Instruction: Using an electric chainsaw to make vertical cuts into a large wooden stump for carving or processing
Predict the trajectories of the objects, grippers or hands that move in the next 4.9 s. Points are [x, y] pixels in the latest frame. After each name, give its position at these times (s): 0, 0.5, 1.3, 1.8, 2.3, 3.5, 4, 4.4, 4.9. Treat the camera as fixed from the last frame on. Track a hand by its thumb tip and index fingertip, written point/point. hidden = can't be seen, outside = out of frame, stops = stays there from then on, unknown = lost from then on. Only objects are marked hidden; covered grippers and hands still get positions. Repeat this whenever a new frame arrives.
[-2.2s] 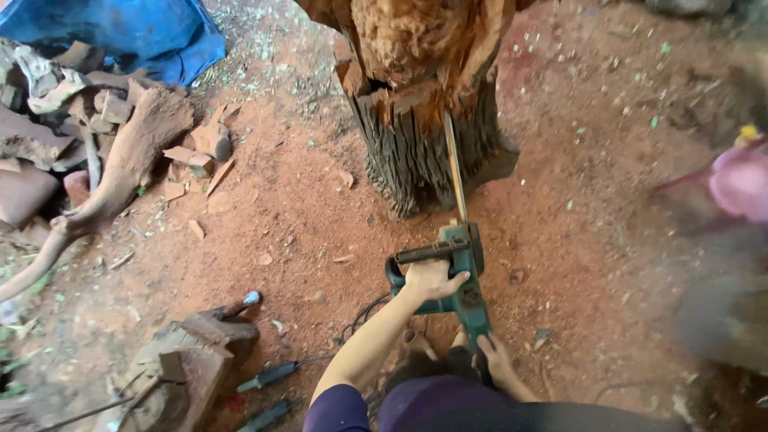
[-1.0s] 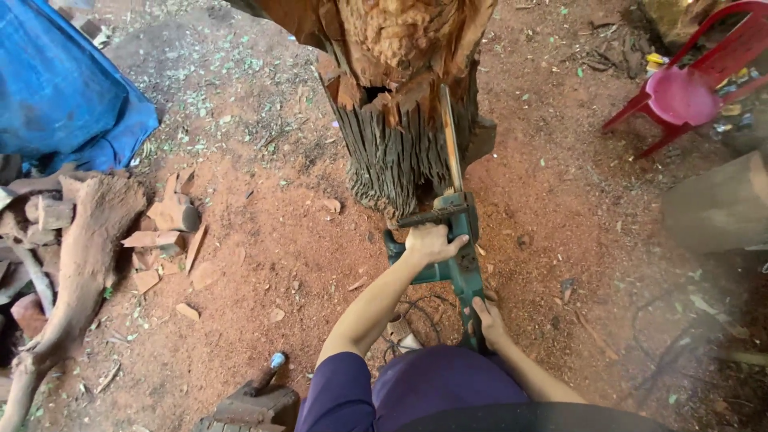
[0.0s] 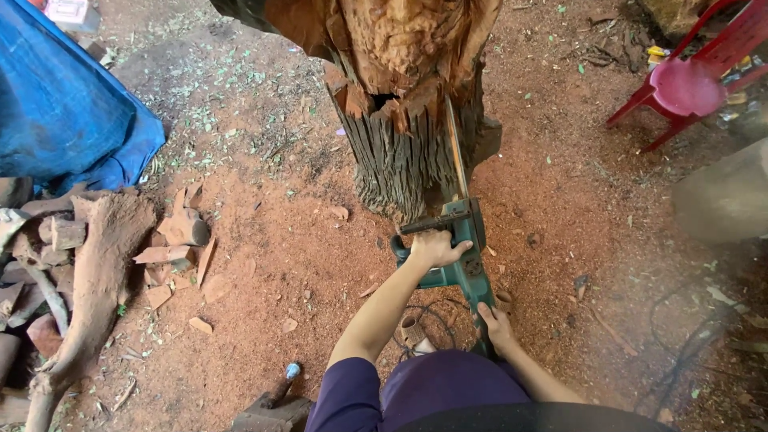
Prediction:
green electric chainsaw: [462, 233] [462, 237] [467, 249] [464, 234] [463, 230] [460, 237] stops
left hand: [472, 242]/[443, 250] [468, 245]/[438, 255] [467, 254]/[438, 266] [473, 244]/[448, 248] [472, 241]/[447, 246] [467, 246]/[444, 250] [464, 254]/[442, 258] stops
right hand: [481, 302]/[475, 318] [476, 306]/[473, 324] [472, 318]/[470, 315] [482, 302]/[474, 322] [478, 299]/[471, 318] [474, 305]/[469, 323] stops

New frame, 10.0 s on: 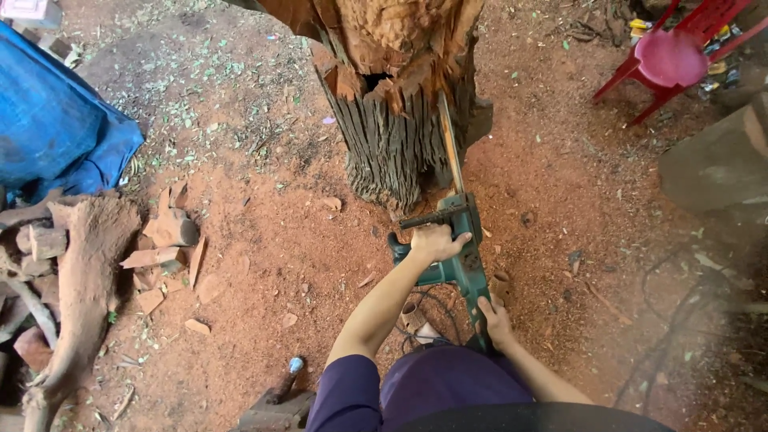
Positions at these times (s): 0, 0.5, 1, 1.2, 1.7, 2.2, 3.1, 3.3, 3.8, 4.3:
green electric chainsaw: [460, 227] [464, 229] [468, 219] [470, 215] [471, 209] [471, 215] [474, 225] [478, 230] [467, 223] [470, 212]
left hand: [470, 236]/[445, 241] [477, 236]/[450, 248] [490, 228]/[466, 245] [493, 226]/[468, 242] [494, 218]/[466, 233] [492, 224]/[466, 239] [493, 236]/[470, 252] [500, 244]/[475, 259] [499, 229]/[477, 249] [506, 212]/[488, 236]
right hand: [477, 291]/[470, 312] [488, 298]/[478, 312] [506, 284]/[494, 305] [510, 281]/[500, 303] [507, 274]/[497, 293] [506, 280]/[499, 294] [512, 292]/[502, 311] [516, 299]/[503, 310] [517, 280]/[506, 303] [522, 264]/[512, 283]

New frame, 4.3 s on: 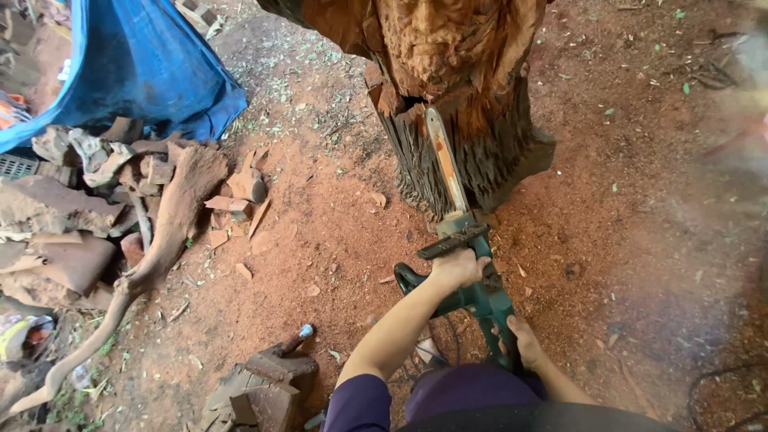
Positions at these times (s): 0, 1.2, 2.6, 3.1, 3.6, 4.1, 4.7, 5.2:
green electric chainsaw: [464, 247] [481, 273] [499, 228] [498, 227] [497, 229] [497, 222] [494, 217] [492, 217]
left hand: [490, 258]/[468, 275] [489, 317]/[466, 311] [527, 254]/[506, 261] [529, 258]/[507, 259] [529, 256]/[506, 259] [529, 246]/[509, 247] [526, 240]/[506, 243] [523, 240]/[503, 243]
right hand: [507, 314]/[493, 329] [528, 352]/[528, 346] [560, 288]/[559, 285] [559, 286]/[558, 282] [561, 290]/[558, 286] [557, 281]/[553, 276] [557, 275]/[553, 272] [554, 274]/[552, 272]

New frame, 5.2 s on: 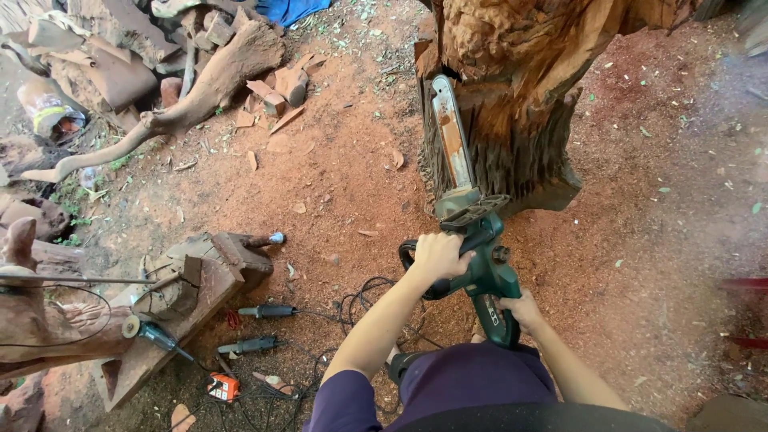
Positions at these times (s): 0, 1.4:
left hand: [471, 256]/[456, 250] [454, 259]/[443, 249]

